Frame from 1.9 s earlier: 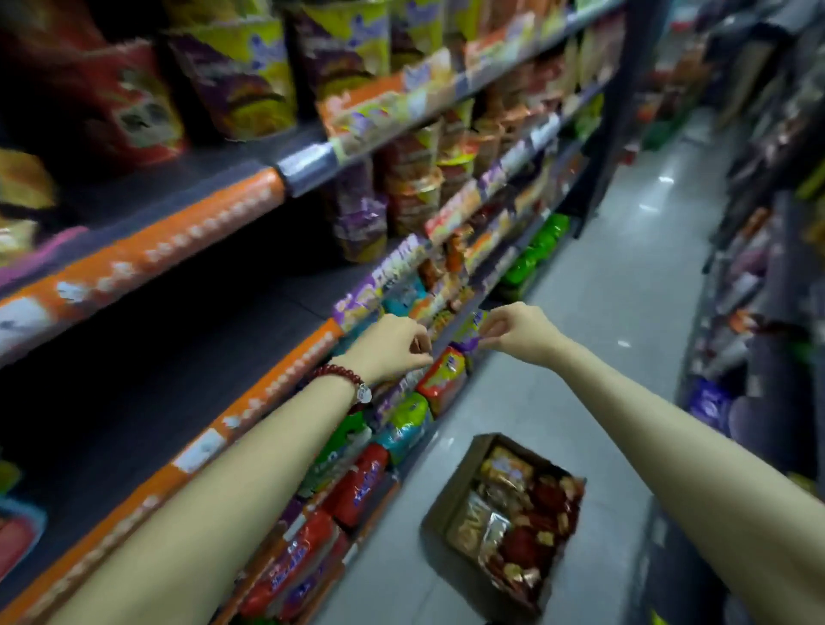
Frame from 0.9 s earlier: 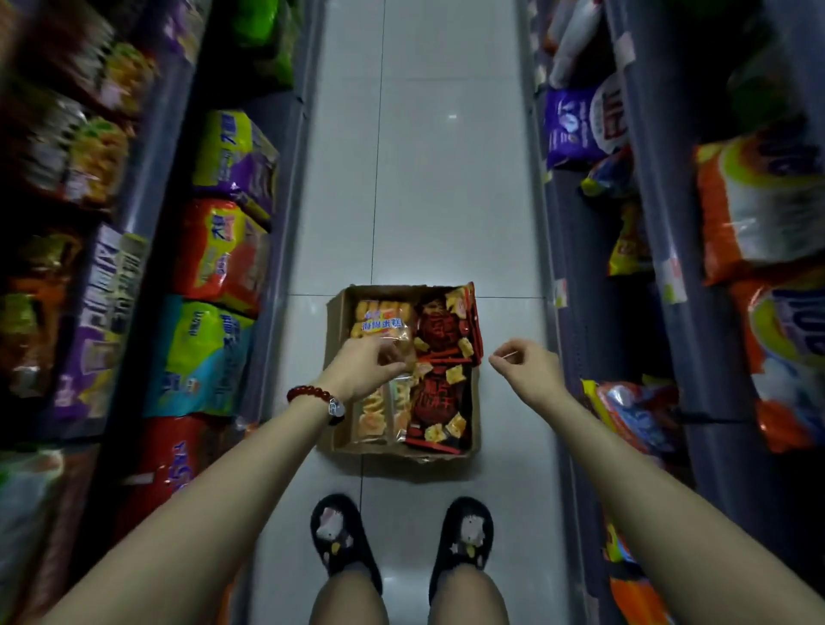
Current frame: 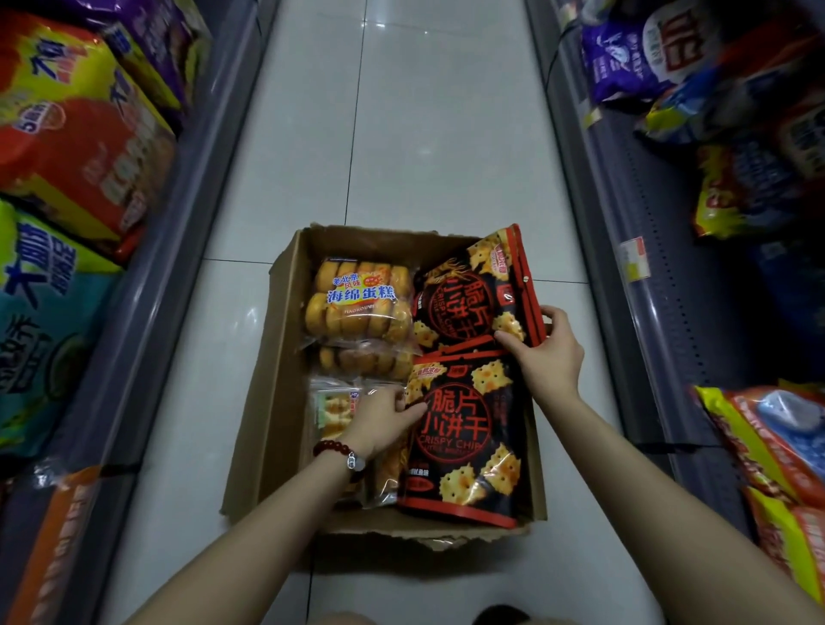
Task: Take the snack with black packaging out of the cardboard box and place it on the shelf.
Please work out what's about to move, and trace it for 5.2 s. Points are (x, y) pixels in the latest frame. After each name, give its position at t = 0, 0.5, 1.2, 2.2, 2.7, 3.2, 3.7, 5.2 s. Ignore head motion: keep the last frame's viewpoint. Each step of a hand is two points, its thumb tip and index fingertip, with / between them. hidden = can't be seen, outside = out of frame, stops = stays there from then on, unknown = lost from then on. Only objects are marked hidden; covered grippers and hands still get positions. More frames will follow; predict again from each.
black and red biscuit pouch: (462, 436) (460, 435) (468, 431) (480, 433) (453, 454) (383, 391) (319, 307) hidden
black and red biscuit pouch: (474, 299) (476, 295) (477, 295) (496, 278) (511, 264) (473, 235) (473, 240) hidden
left hand: (426, 401)/(412, 402) (436, 381)/(431, 394) (443, 380)/(441, 396) (444, 416)/(428, 399) (427, 429)/(429, 407) (360, 395)/(357, 362) (308, 322)/(302, 303) unknown
right hand: (496, 329)/(533, 309) (509, 317)/(536, 295) (515, 313)/(525, 294) (553, 274)/(548, 279) (579, 240)/(572, 242) (451, 269)/(475, 265) (475, 265)/(483, 257) unknown

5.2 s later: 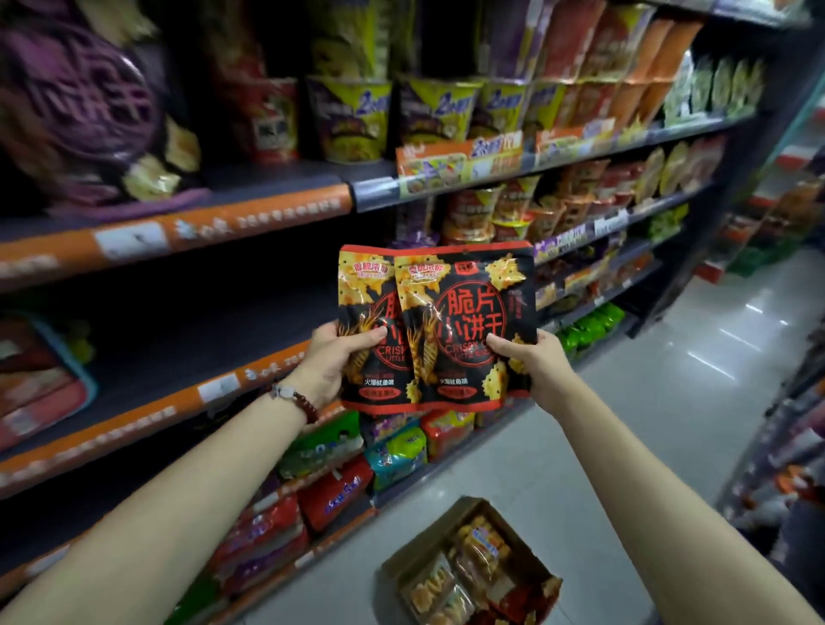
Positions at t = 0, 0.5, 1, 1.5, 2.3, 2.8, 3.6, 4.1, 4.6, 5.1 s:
black and red biscuit pouch: (376, 329) (173, 296) outside outside outside outside hidden hidden hidden hidden
black and red biscuit pouch: (464, 326) (323, 269) (35, 216) outside outside outside outside outside outside outside
left hand: (385, 333)/(375, 322) (191, 297)/(181, 283) outside outside outside outside outside outside outside outside
right hand: (481, 342)/(487, 333) (343, 286)/(350, 267) (50, 238)/(61, 206) outside outside/(13, 108) outside outside outside outside outside

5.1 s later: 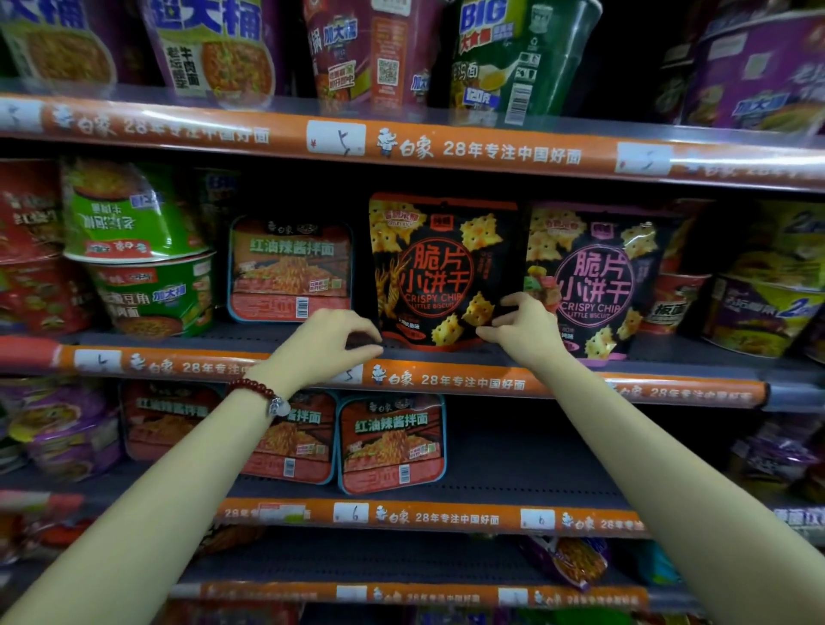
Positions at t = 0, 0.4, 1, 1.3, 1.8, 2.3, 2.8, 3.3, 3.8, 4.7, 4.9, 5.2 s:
left hand: (381, 346)/(382, 337) (426, 363)/(420, 355) (579, 489)/(564, 482) (713, 573)/(697, 566) outside outside outside outside outside outside outside outside
right hand: (475, 325)/(500, 299) (484, 356)/(490, 340) (619, 501)/(621, 491) (766, 593)/(770, 601) outside outside outside outside outside outside outside outside

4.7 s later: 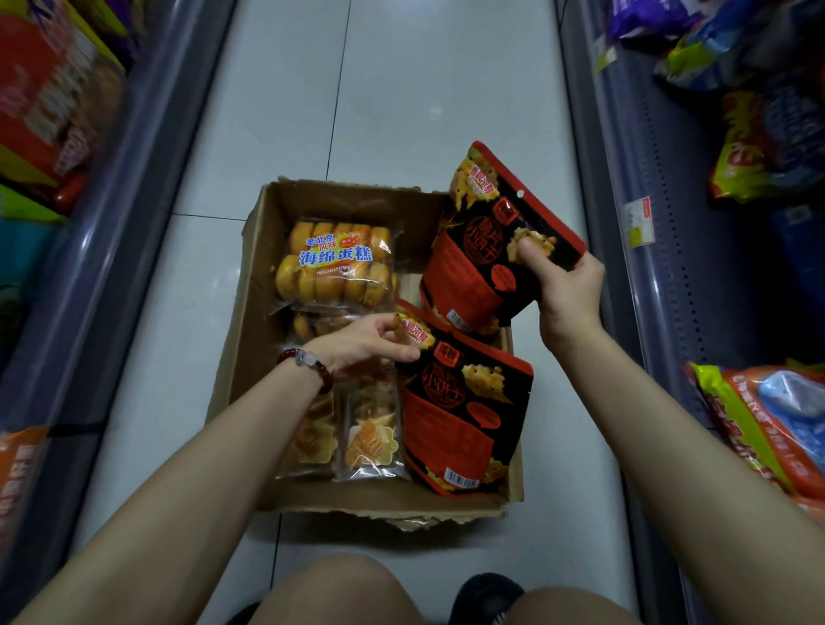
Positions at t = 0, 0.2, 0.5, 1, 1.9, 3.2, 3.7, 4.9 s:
black and red biscuit pouch: (462, 402) (453, 406) (398, 343) outside hidden hidden hidden hidden
black and red biscuit pouch: (496, 245) (494, 240) (509, 208) hidden hidden hidden hidden hidden
left hand: (423, 366)/(423, 339) (417, 356)/(414, 345) (375, 295)/(380, 286) outside unknown
right hand: (519, 246)/(527, 238) (527, 228)/(533, 222) (537, 201)/(544, 196) outside unknown

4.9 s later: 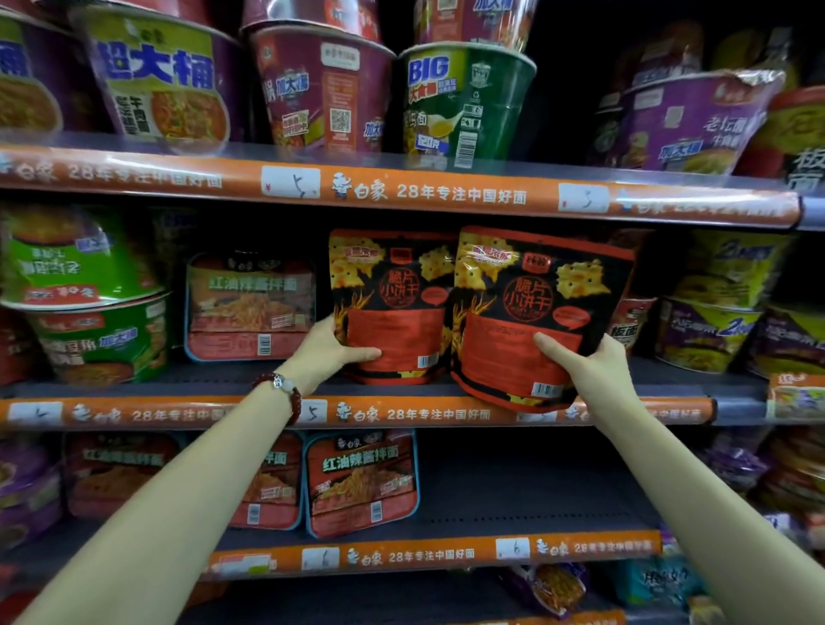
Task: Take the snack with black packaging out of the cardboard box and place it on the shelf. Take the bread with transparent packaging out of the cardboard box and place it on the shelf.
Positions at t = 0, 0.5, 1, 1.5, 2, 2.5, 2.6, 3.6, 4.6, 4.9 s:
black and red biscuit pouch: (392, 307) (399, 303) (381, 302) (367, 293) (352, 283) hidden hidden hidden hidden hidden
black and red biscuit pouch: (532, 320) (533, 319) (495, 316) (413, 309) (429, 299) (414, 307) (414, 306) (398, 312) stops
left hand: (386, 349)/(371, 316) (393, 345)/(371, 317) (362, 347)/(348, 323) (359, 355)/(354, 336) (315, 396)/(319, 372) (315, 408)/(323, 386) (316, 408)/(324, 386) (401, 395)/(405, 379) outside outside
right hand: (536, 332)/(548, 317) (532, 338)/(540, 320) (506, 337)/(508, 323) (427, 329)/(437, 310) (432, 324)/(444, 309) (414, 349)/(432, 326) (414, 348)/(432, 325) (489, 391)/(494, 373) outside outside

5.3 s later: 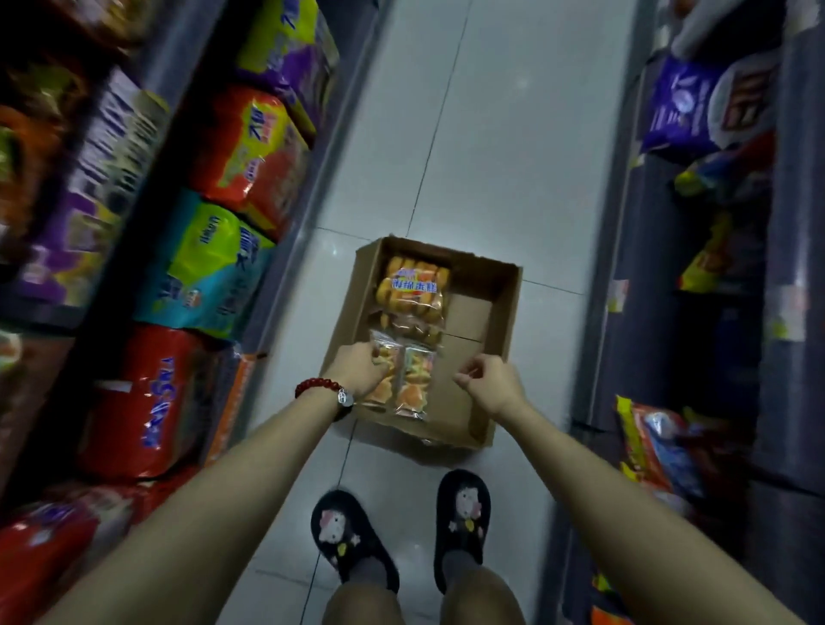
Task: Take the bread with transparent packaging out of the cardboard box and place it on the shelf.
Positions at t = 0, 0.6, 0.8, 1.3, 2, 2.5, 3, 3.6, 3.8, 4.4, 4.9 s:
clear-wrapped waffle bread pack: (380, 374) (383, 369) (392, 374) (394, 375) outside hidden hidden hidden hidden hidden hidden
clear-wrapped waffle bread pack: (415, 381) (415, 380) (423, 383) (439, 374) outside hidden hidden hidden hidden hidden hidden
left hand: (389, 363)/(380, 357) (388, 370)/(367, 361) (398, 371)/(388, 374) (403, 373)/(392, 365) outside unknown
right hand: (452, 376)/(458, 378) (415, 377)/(428, 373) (421, 375)/(430, 379) (441, 363)/(447, 359) outside unknown

